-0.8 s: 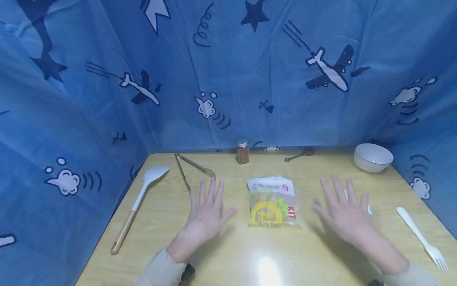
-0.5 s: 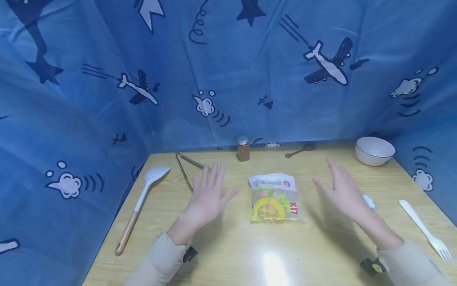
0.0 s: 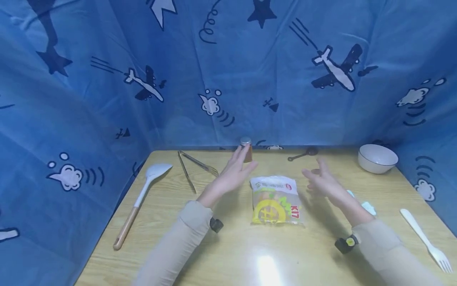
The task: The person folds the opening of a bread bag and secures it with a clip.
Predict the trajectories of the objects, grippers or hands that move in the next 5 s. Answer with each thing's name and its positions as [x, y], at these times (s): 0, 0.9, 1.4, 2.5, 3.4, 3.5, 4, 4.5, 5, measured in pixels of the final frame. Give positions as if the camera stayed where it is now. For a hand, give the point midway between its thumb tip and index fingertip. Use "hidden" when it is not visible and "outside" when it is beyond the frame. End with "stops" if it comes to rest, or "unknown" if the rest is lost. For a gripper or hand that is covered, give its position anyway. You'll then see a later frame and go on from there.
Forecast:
clear bread bag with yellow print: [276, 201] [277, 202] [276, 200] [273, 187] [277, 180] [278, 179] [281, 180] [284, 177] [282, 175]
left hand: [252, 151] [276, 173] [273, 170] [276, 161] [278, 154] [278, 154] [280, 155] [281, 155] [283, 154]
right hand: [307, 162] [291, 178] [286, 180] [284, 169] [291, 159] stops

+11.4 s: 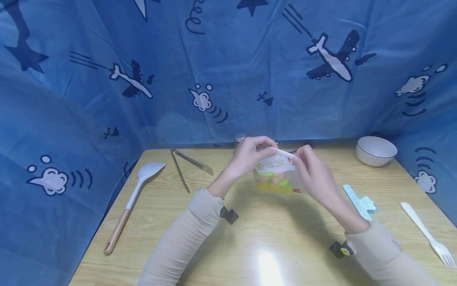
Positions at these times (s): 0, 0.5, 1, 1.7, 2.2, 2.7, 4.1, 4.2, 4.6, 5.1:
clear bread bag with yellow print: [276, 172] [274, 170] [268, 169] [268, 169] [268, 170] [267, 171] [265, 176] [266, 176] [265, 178] [270, 179]
light blue bag clip: [361, 205] [361, 205] [361, 205] [361, 209] [360, 210] [335, 192] [295, 170] [293, 170] [288, 169] [286, 167]
left hand: [274, 149] [272, 150] [267, 150] [266, 149] [266, 150] [265, 151] [265, 148] [266, 148] [268, 150] [272, 150]
right hand: [291, 158] [303, 161] [348, 180] [361, 198] [351, 195] [332, 182] [297, 165] [296, 165] [291, 165] [288, 162]

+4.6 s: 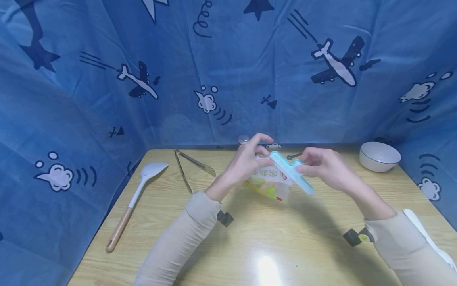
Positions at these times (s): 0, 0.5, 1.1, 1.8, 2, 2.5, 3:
clear bread bag with yellow print: [268, 180] [273, 182] [275, 181] [271, 190] [271, 198] [274, 205] hidden
light blue bag clip: [293, 171] [290, 168] [291, 166] [284, 164] [284, 169] [286, 175] hidden
left hand: [272, 152] [275, 152] [275, 152] [269, 156] [269, 162] [274, 170] unknown
right hand: [294, 167] [292, 164] [290, 155] [286, 176] [286, 180] [291, 183] unknown

